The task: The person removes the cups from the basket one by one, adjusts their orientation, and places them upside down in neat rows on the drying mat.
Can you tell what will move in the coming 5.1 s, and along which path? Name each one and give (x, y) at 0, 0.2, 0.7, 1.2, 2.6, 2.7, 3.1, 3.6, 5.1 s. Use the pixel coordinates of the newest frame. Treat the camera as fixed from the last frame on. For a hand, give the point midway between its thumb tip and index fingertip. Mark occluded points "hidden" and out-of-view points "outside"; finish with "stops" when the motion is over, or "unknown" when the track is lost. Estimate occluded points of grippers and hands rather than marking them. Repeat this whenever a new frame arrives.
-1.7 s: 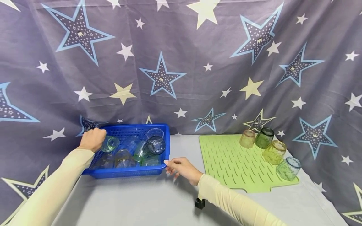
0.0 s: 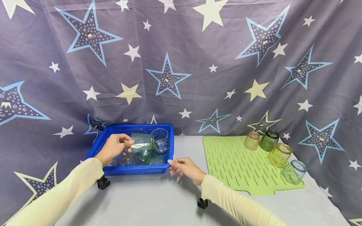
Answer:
light green glass cup: (141, 143) (146, 145) (156, 150) (163, 153) (190, 149) (193, 150) (207, 150) (227, 150) (259, 153)
left hand: (129, 142) (133, 145) (142, 150) (150, 152) (165, 164) stops
right hand: (165, 164) (165, 164) (165, 163) (170, 152) (192, 144) (195, 144) (208, 143) (226, 142) (253, 146)

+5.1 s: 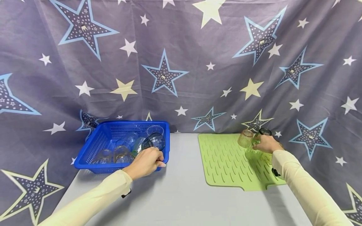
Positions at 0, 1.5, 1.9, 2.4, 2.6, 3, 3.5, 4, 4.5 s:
left hand: (160, 163) (159, 163) (158, 163) (157, 163) (157, 163) (157, 163) (154, 155) (145, 145) (144, 143)
right hand: (248, 144) (218, 140) (201, 148) (179, 159) (171, 162) (160, 163) stops

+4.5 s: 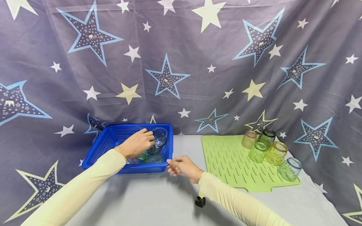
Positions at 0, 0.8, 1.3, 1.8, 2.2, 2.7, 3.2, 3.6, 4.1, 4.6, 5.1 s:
dark smoky gray glass cup: (158, 141) (154, 143) (156, 142) (158, 143) (160, 143) (164, 144) (168, 145) (170, 146) (187, 143) (206, 151) (224, 160)
left hand: (148, 144) (147, 139) (146, 139) (147, 139) (148, 140) (151, 141) (155, 143) (157, 144) (162, 158) (163, 164) (163, 164)
right hand: (163, 164) (163, 163) (163, 164) (163, 164) (165, 162) (170, 150) (173, 143) (175, 142) (191, 137) (206, 142) (220, 149)

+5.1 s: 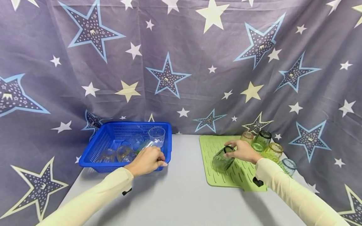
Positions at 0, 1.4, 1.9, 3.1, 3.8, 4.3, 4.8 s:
dark smoky gray glass cup: (223, 159) (261, 167) (265, 168) (268, 168) stops
left hand: (162, 163) (162, 162) (162, 162) (160, 163) (160, 163) (159, 163) (156, 155)
right hand: (219, 149) (254, 159) (258, 160) (223, 151) (184, 158) (166, 161) (163, 160)

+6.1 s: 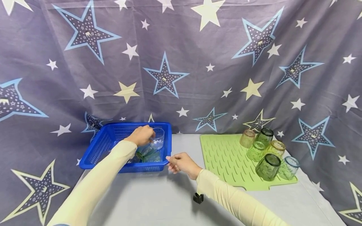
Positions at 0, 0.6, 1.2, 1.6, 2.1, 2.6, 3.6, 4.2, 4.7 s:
clear glass cup: (157, 138) (155, 139) (154, 137) (153, 135) (155, 134) (161, 135) (169, 141) (177, 138) (191, 143)
left hand: (151, 140) (146, 140) (145, 137) (146, 134) (145, 132) (149, 133) (156, 139) (161, 149) (164, 161)
right hand: (163, 161) (162, 161) (162, 161) (162, 161) (162, 161) (162, 161) (171, 145) (181, 136) (191, 137)

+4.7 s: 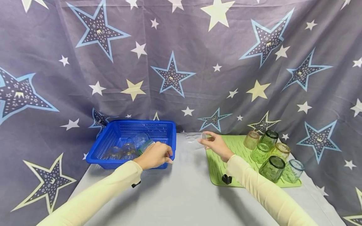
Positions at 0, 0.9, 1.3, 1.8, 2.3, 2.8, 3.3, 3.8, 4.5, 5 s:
clear glass cup: (196, 142) (217, 145) (225, 143) (233, 141) stops
right hand: (196, 136) (212, 138) (222, 136) (229, 135) (231, 135) (232, 135) (230, 134) (230, 135) (219, 130) (195, 141)

